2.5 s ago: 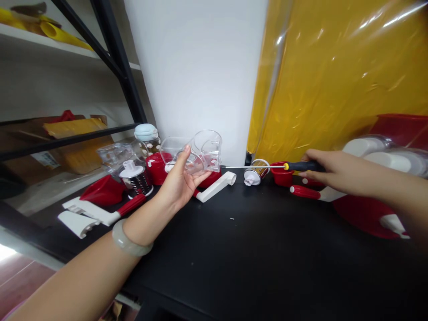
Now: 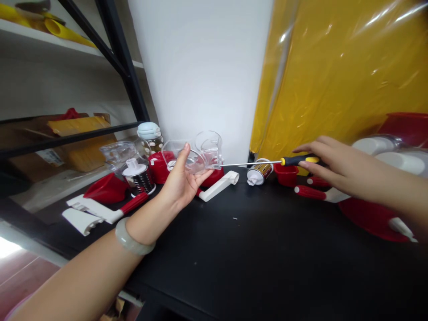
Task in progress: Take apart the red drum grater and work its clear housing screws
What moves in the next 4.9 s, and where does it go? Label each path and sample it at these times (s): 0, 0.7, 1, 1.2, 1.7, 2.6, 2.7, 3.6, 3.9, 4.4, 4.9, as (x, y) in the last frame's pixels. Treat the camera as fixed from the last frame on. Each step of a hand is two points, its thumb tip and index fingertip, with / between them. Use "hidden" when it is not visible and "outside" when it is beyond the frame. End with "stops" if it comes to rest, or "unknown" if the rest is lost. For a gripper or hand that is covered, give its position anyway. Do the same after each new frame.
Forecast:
right hand: (299, 165)/(293, 157) (306, 171)/(313, 166) (296, 171)/(304, 165) (301, 165)/(298, 162) (308, 168)/(307, 164) (307, 163)/(300, 157) (309, 164)/(308, 162) (308, 165)/(303, 160) (296, 173)/(309, 169) (304, 171)/(299, 162) (300, 174)/(307, 171)

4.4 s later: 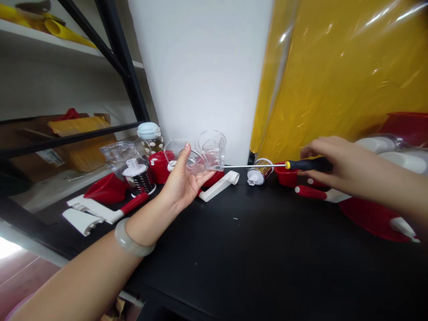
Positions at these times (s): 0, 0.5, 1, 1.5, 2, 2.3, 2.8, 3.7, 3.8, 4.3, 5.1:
black and yellow screwdriver: (288, 165) (289, 166) (288, 169) (286, 170) (279, 175) (280, 178) (281, 178) (283, 176) (285, 176) (281, 175) (285, 175)
right hand: (304, 171)/(300, 162) (300, 174)/(308, 171) (297, 175)/(301, 170) (289, 176)/(300, 175) (282, 182)/(284, 178) (281, 186)/(283, 183) unknown

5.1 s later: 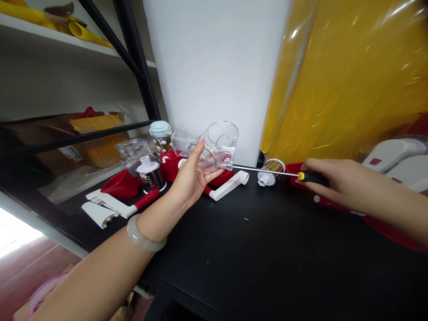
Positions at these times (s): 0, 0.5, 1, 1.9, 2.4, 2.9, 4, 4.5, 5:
black and yellow screwdriver: (301, 177) (302, 174) (302, 174) (303, 169) (305, 168) (306, 169) hidden (303, 174) (305, 174)
right hand: (300, 183)/(307, 182) (305, 181)/(309, 179) (300, 183)/(302, 179) (307, 176)/(303, 162) (306, 177)/(322, 177) (312, 175)/(324, 175) unknown

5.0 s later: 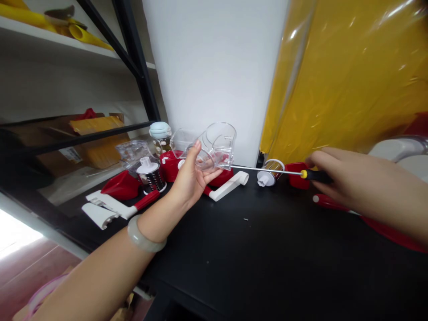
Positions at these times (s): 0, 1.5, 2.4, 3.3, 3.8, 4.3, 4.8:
clear plastic grater housing: (205, 147) (204, 146) (205, 145) (208, 74) (254, 56) (278, 65) (267, 69)
black and yellow screwdriver: (304, 174) (303, 170) (302, 174) (279, 174) (265, 183) (265, 188) (260, 189)
left hand: (201, 139)/(204, 140) (198, 137)/(205, 140) (198, 137)/(204, 138) (207, 45)/(206, 87) (280, 46)/(232, 75) (302, 61)/(254, 75) (286, 62)/(249, 74)
right hand: (311, 181)/(318, 175) (307, 178)/(306, 168) (304, 182)/(301, 171) (279, 182)/(282, 179) (261, 190)/(265, 187) (256, 196)/(259, 191) (259, 205)/(250, 187)

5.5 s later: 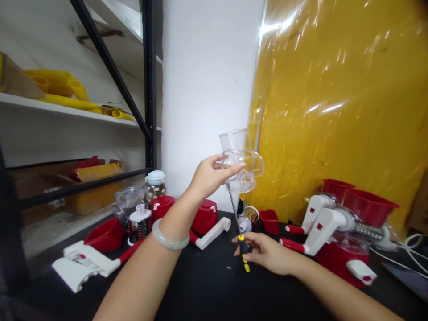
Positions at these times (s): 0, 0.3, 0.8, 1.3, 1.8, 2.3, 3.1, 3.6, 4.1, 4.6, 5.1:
clear plastic grater housing: (239, 162) (243, 163) (213, 127) (231, 153) (234, 160) stops
left hand: (247, 165)/(231, 159) (251, 168)/(234, 158) (223, 144)/(208, 133) (236, 153)/(223, 155) (241, 160)/(226, 161) (242, 162)/(224, 163) (242, 162)/(225, 162) (242, 162)/(225, 161) (241, 162)/(225, 163) (243, 164)/(224, 162) (244, 165)/(225, 163)
right hand: (240, 262)/(233, 246) (238, 267)/(236, 251) (238, 266)/(237, 252) (237, 264)/(236, 252) (237, 263)/(236, 252) (237, 263)/(237, 253) (238, 261)/(235, 251) (239, 260)/(233, 251) (239, 258)/(234, 251) (237, 264)/(242, 251) (240, 263)/(237, 250)

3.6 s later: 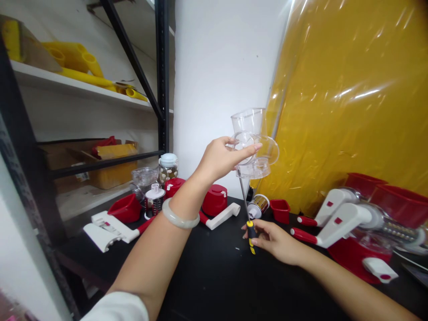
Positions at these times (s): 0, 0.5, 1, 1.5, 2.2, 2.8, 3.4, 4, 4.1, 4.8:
clear plastic grater housing: (253, 145) (251, 145) (251, 147) (252, 147) (253, 147) (254, 146) (255, 148) (260, 145) (261, 145) (263, 146)
left hand: (262, 145)/(240, 145) (260, 145)/(240, 147) (262, 147)/(238, 145) (263, 148)/(240, 147) (265, 148)/(242, 147) (266, 149)/(242, 148) (267, 150)/(244, 149) (271, 150)/(248, 145) stops
right hand: (247, 242)/(242, 233) (248, 241)/(243, 234) (245, 246)/(250, 234) (249, 245)/(246, 233) (250, 247)/(248, 232) (249, 249)/(247, 233) (248, 249)/(248, 236) (248, 244)/(244, 231) (247, 247)/(248, 232) (245, 252)/(243, 235)

